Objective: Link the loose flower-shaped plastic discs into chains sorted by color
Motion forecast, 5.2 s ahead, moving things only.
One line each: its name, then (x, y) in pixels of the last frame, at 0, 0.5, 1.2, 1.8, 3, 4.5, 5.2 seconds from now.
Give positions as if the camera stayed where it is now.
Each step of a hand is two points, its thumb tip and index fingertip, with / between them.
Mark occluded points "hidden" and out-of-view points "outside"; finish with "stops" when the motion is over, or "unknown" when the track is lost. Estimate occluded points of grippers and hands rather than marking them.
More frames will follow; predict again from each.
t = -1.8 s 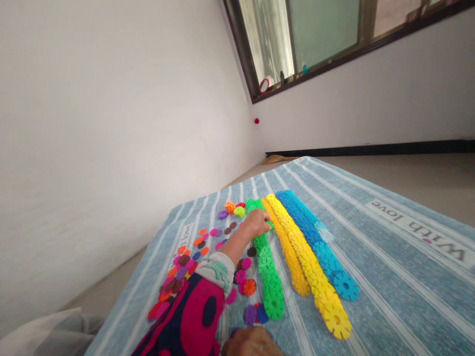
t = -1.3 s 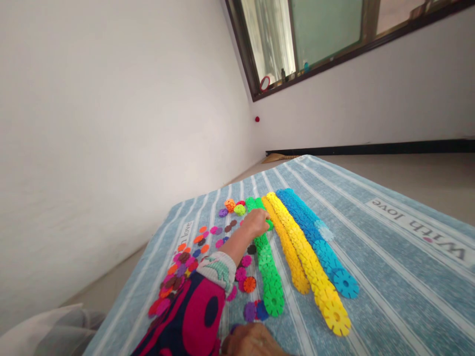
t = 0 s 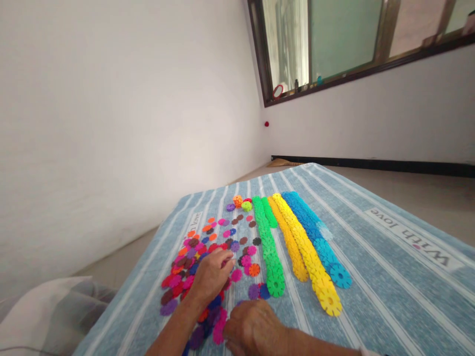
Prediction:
left hand: (232, 260)/(235, 263) (212, 274)/(216, 277) (212, 279)/(217, 282) (210, 286)/(214, 284) (223, 293)/(227, 288) (243, 302)/(237, 283) (235, 310)/(240, 311)
right hand: (231, 348)/(237, 341) (232, 344)/(237, 341) (234, 341)/(237, 345) (240, 344)/(240, 352) (240, 349)/outside (239, 352)/outside (238, 350)/outside

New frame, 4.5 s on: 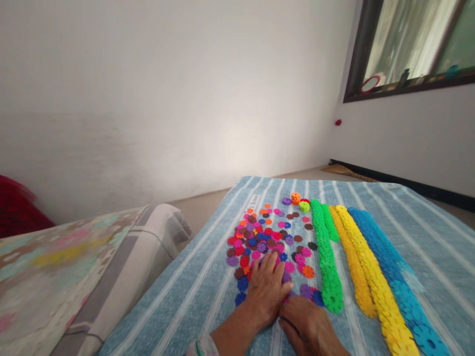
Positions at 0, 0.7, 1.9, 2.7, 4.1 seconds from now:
dark blue flower disc: hidden hidden (284, 253) (283, 254) (289, 245)
left hand: (291, 283)/(285, 264) (286, 286)/(289, 289) (278, 260)/(280, 261) (280, 257)/(284, 257) (285, 249)/(290, 250)
right hand: (286, 320)/(282, 323) (285, 317)/(283, 323) (284, 320)/(289, 336) stops

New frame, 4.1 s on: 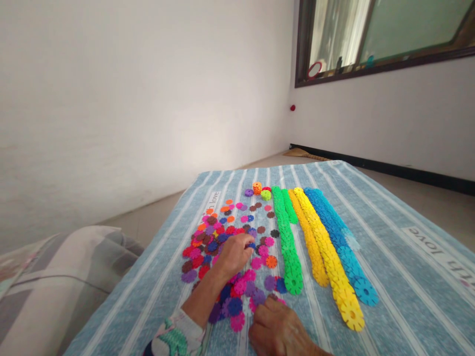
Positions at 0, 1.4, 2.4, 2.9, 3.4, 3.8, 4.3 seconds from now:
dark blue flower disc: (252, 245) (290, 220) (296, 219) stops
left hand: (249, 249)/(254, 249) (284, 221)/(289, 222) (289, 218)/(294, 221) (275, 212)/(278, 216) (263, 231)/(265, 235) (269, 274)/(268, 277) (275, 290)/(274, 286)
right hand: (250, 327)/(258, 343) (241, 321)/(257, 333) (242, 315)/(242, 314) (241, 320)/(257, 335) (243, 326)/(256, 338) (246, 333)/(256, 339) (246, 339)/(254, 338)

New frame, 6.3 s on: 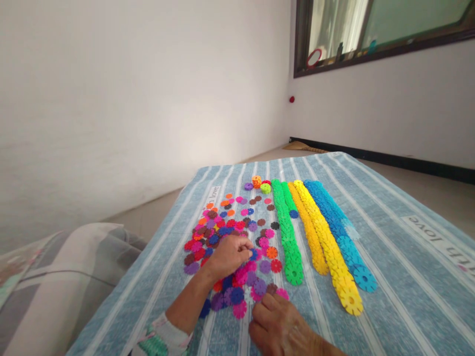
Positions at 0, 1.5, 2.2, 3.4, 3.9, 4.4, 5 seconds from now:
dark blue flower disc: (253, 255) hidden hidden (294, 214) stops
dark blue flower disc: (252, 226) (252, 226) (253, 224) (294, 213) (294, 215) stops
left hand: (251, 254)/(252, 256) (245, 224)/(250, 226) (249, 226)/(252, 226) (290, 216)/(293, 213) unknown
right hand: (251, 325)/(256, 337) (250, 317)/(258, 332) (245, 317)/(257, 329) (233, 315)/(247, 315) (236, 315)/(250, 317) (236, 314)/(254, 322) (238, 311)/(255, 322)

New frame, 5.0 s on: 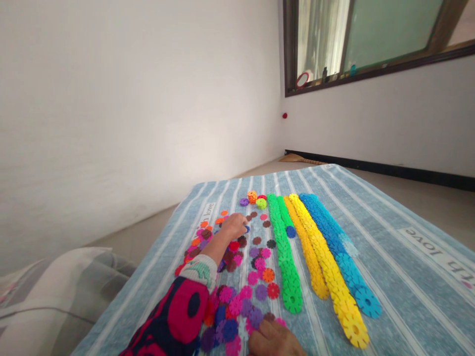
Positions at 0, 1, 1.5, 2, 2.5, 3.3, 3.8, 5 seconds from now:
dark blue flower disc: hidden hidden (219, 249) (217, 250) (214, 252) (264, 233) (292, 232) (294, 240)
left hand: (242, 230)/(247, 229) (215, 256)/(217, 255) (215, 256)/(223, 248) (215, 255)/(220, 248) (213, 256)/(214, 250) (263, 232)/(264, 229) (289, 230)/(294, 228) (240, 242)/(243, 247)
right hand: (234, 349)/outside (247, 355)/outside (247, 355)/outside outside outside (239, 354)/outside (237, 346)/outside outside

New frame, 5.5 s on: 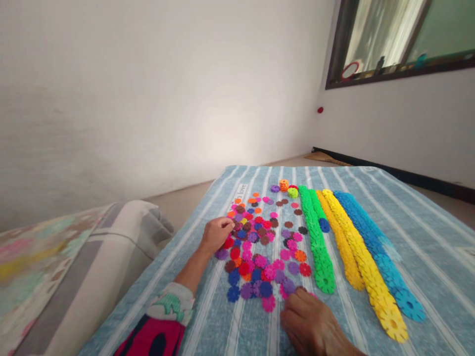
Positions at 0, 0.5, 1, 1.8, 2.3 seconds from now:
right hand: (286, 316)/(289, 332) (264, 269)/(258, 267) (273, 269)/(268, 267) (272, 257)/(270, 262) (273, 256)/(272, 262)

